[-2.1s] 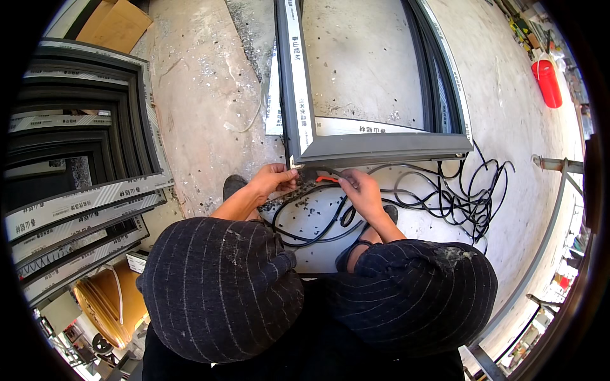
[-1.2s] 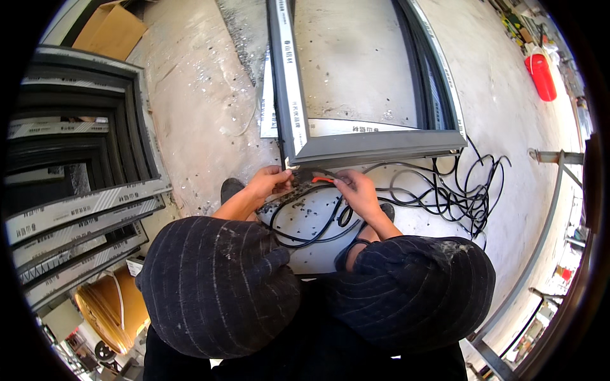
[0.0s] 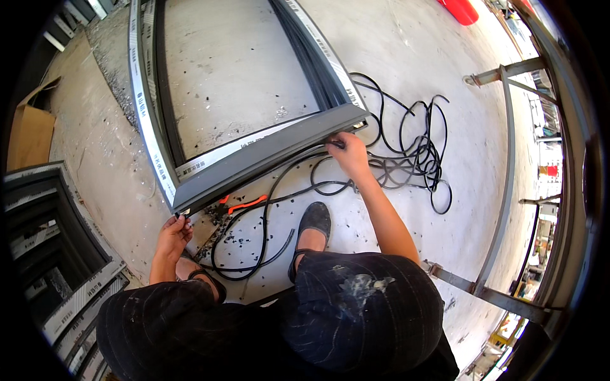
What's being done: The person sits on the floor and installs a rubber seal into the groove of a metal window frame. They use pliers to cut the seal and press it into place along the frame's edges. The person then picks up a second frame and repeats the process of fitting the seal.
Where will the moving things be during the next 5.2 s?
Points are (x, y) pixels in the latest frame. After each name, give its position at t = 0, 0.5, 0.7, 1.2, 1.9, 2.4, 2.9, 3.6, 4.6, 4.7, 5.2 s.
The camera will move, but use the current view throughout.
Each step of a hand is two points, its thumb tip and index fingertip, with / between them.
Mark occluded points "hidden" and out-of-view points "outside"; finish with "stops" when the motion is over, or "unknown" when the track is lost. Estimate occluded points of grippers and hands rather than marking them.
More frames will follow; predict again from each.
orange-handled cutting pliers: (235, 205) (235, 205) (235, 205) (235, 205) (235, 205) (261, 200) (236, 238) (232, 195) (233, 200) (233, 201) (364, 139)
long tangled black rubber seal: (410, 162) (411, 162) (413, 163) (422, 160) (404, 163) (403, 163) (417, 171) (404, 168) (399, 167) stops
left hand: (181, 216)/(184, 219) (180, 214)/(184, 218) (180, 214)/(184, 217) (171, 167)/(173, 161) (215, 169)/(212, 168) (206, 180)/(202, 181) (148, 160)/(154, 161) (200, 192)/(200, 195) (201, 203)/(196, 200) (201, 204)/(197, 199) (199, 183)/(195, 182)
right hand: (330, 147)/(333, 141) (328, 149)/(328, 143) (329, 150)/(331, 144) (278, 175)/(271, 160) (239, 173)/(236, 156) (233, 217)/(224, 206) (222, 235)/(220, 230) (229, 218)/(225, 190) (241, 211)/(236, 192) (238, 211)/(235, 192) (353, 134)/(362, 130)

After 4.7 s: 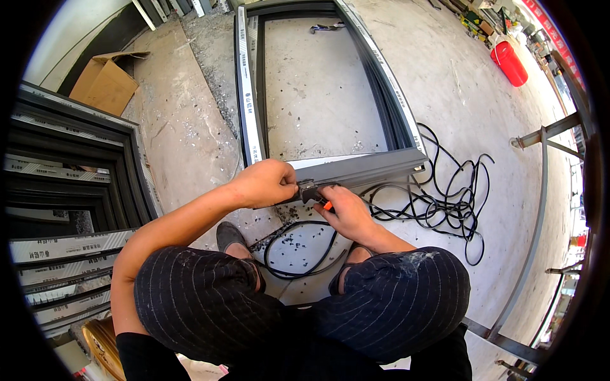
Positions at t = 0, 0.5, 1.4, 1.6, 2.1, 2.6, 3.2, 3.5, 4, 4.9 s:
orange-handled cutting pliers: (317, 197) (422, 175) (416, 231) stops
short black rubber seal strip: hidden (322, 166) (343, 183) (342, 187) (330, 197) (328, 201) (325, 199) (324, 199) (316, 197) (315, 196)
gray metal window frame with white tape: (343, 170) (343, 170) (343, 170) (343, 170) (343, 170) (343, 170) (343, 170) (343, 170) (323, 174) (324, 172)
left hand: (294, 191)/(287, 188) (302, 172)/(296, 172) (284, 214)/(286, 227) (286, 202)/(293, 216) (276, 203)/(285, 214) (273, 203)/(278, 211) (275, 203)/(286, 210) (276, 203)/(284, 208) (251, 198)/(254, 202) (272, 196)/(276, 199)
right hand: (317, 208)/(318, 193) (414, 171)/(420, 170) (338, 183)/(335, 186) (341, 183)/(339, 186) (328, 198)/(327, 196) (327, 197)/(325, 199) (326, 197)/(325, 196) (326, 198)/(325, 196) (332, 193)/(330, 194) (334, 192)/(332, 193)

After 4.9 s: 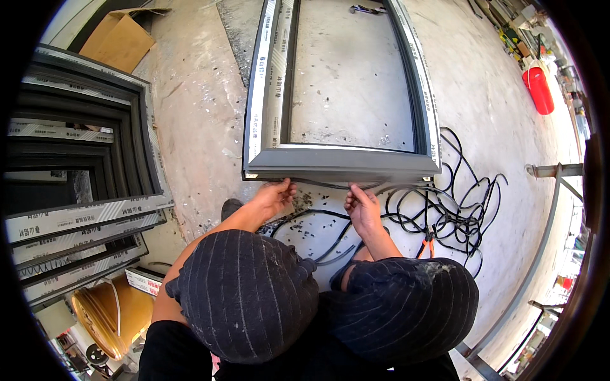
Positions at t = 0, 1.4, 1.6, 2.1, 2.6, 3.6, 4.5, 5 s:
left hand: (288, 178)/(292, 182) (316, 179)/(321, 186) (319, 178)/(325, 185) (311, 179)/(315, 184) (279, 177)/(280, 179) (276, 178)/(279, 181) unknown
right hand: (355, 187)/(352, 186) (365, 191)/(362, 190) (363, 190)/(359, 189) (368, 188)/(365, 189) (359, 184)/(358, 187) (364, 180)/(363, 182) (348, 180)/(348, 182) (342, 181)/(341, 183)

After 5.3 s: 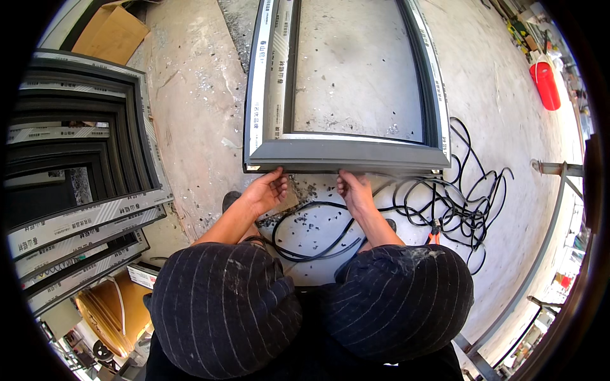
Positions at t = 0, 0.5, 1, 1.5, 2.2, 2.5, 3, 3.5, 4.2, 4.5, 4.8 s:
right hand: (342, 171)/(341, 174) (335, 171)/(334, 172) (325, 172)/(324, 174) (349, 167)/(346, 171) (377, 166)/(372, 175) (399, 171)/(387, 178) (404, 172)/(397, 175) (405, 170)/(399, 174) (404, 170)/(401, 173) (400, 174)/(398, 174) (394, 175)/(396, 175)

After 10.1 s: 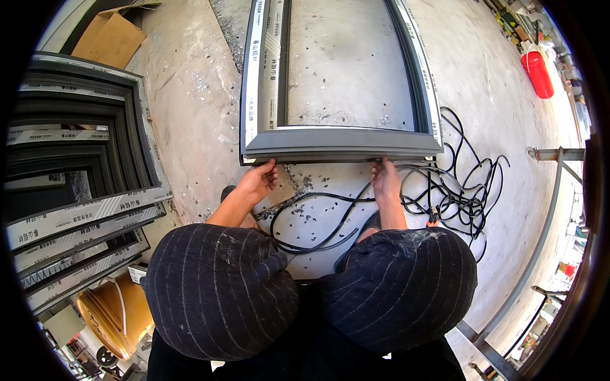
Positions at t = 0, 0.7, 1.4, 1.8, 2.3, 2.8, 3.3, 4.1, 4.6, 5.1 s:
left hand: (272, 161)/(274, 162) (272, 161)/(275, 162) (271, 162)/(274, 162) (272, 161)/(275, 162) (272, 161)/(275, 162) (271, 162)/(274, 162) (271, 161)/(274, 162) (270, 162)/(273, 162) (275, 162)/(280, 167) (314, 172)/(314, 167)
right hand: (386, 159)/(382, 159) (384, 159)/(378, 159) (380, 159)/(372, 161) (379, 159)/(371, 161) (378, 158)/(371, 160) (376, 157)/(371, 158) (374, 157)/(368, 160) (371, 157)/(367, 159) (373, 157)/(366, 163) (375, 156)/(371, 162)

